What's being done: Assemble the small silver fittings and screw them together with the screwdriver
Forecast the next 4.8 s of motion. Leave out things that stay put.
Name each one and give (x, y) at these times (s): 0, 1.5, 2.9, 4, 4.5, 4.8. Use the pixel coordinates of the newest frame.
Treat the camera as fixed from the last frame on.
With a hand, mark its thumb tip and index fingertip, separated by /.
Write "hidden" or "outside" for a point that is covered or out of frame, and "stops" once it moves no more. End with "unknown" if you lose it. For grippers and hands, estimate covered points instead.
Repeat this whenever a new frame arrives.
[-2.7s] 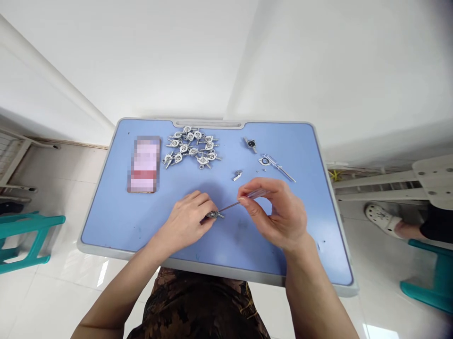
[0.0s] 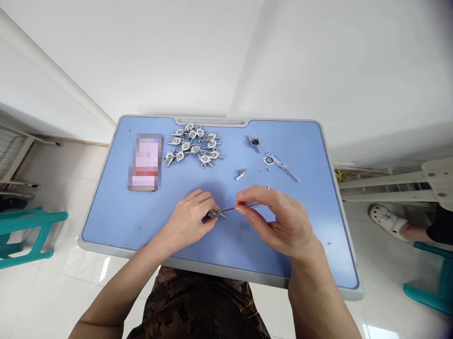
screwdriver with clear red handle: (244, 205) (230, 206) (233, 211) (231, 205) (230, 206) (230, 199)
silver fitting with black end: (214, 215) (210, 209) (211, 204) stops
left hand: (214, 213)/(217, 214) (213, 212)/(216, 212) (217, 207)/(216, 205) (217, 204)/(216, 203) stops
right hand: (238, 205)/(235, 203) (218, 200)/(212, 185) (234, 200)/(224, 172) (226, 192)/(220, 171) (226, 196)/(220, 173) (222, 190)/(225, 169)

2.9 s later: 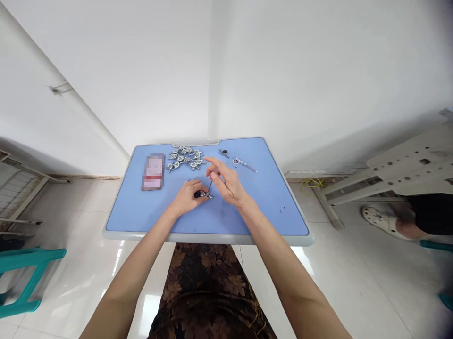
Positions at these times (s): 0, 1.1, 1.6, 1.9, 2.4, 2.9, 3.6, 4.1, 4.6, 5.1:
right hand: (211, 174)/(203, 159) (207, 172)/(201, 160) (206, 173)/(201, 160) (205, 172)/(204, 159) (211, 169)/(204, 158) (204, 174)/(198, 167) (207, 173)/(206, 160) (211, 170)/(211, 156) (210, 170)/(209, 160) (208, 169)/(209, 160)

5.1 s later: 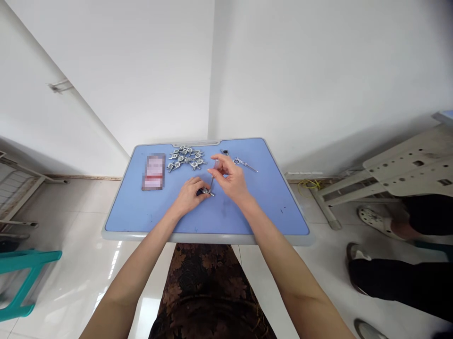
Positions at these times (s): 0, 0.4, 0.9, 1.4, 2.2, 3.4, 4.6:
right hand: (210, 169)/(210, 160) (211, 169)/(212, 158) (212, 169)/(213, 161) (214, 165)/(220, 160) (213, 169)/(217, 161) (209, 174)/(207, 165) (206, 174)/(200, 161)

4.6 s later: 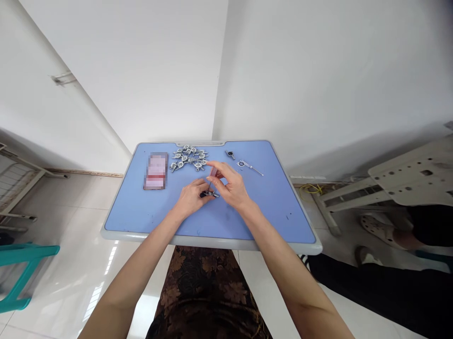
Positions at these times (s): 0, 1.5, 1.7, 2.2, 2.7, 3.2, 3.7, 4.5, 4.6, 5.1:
screwdriver with clear red handle: (212, 178) (221, 179) (221, 178) (219, 178) (220, 177) (219, 179) stops
right hand: (212, 176)/(206, 163) (222, 171)/(218, 158) (222, 171)/(218, 158) (216, 173)/(214, 159) (221, 169)/(219, 159) (222, 168)/(218, 150) (218, 171)/(222, 160) (218, 170)/(222, 158) (218, 171)/(220, 156) (221, 173)/(214, 158)

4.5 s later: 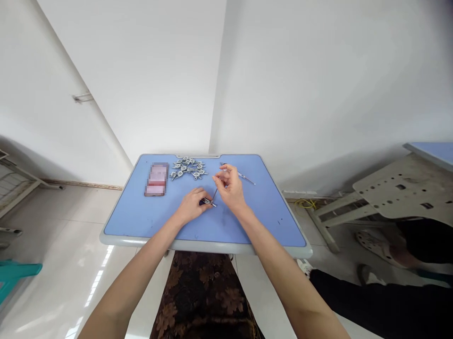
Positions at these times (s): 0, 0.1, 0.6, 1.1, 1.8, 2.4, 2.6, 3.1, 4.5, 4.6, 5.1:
right hand: (214, 177)/(217, 167) (214, 177)/(215, 165) (217, 179)/(211, 166) (219, 179)/(212, 165) (216, 180)/(212, 174) (216, 179)/(208, 169) (213, 177)/(212, 174) (211, 178)/(217, 180) (209, 182)/(217, 184) stops

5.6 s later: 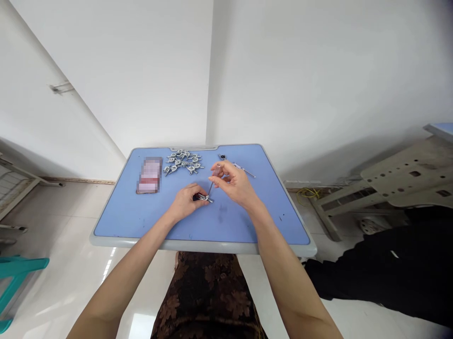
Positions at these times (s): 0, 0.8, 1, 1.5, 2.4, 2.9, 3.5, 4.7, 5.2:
right hand: (209, 178)/(210, 171) (208, 175)/(217, 178) (210, 177)/(220, 180) (212, 180)/(213, 184) (211, 180)/(212, 181) (205, 180)/(214, 183) (205, 182)/(210, 176) (207, 174)/(206, 166) (210, 171)/(206, 166)

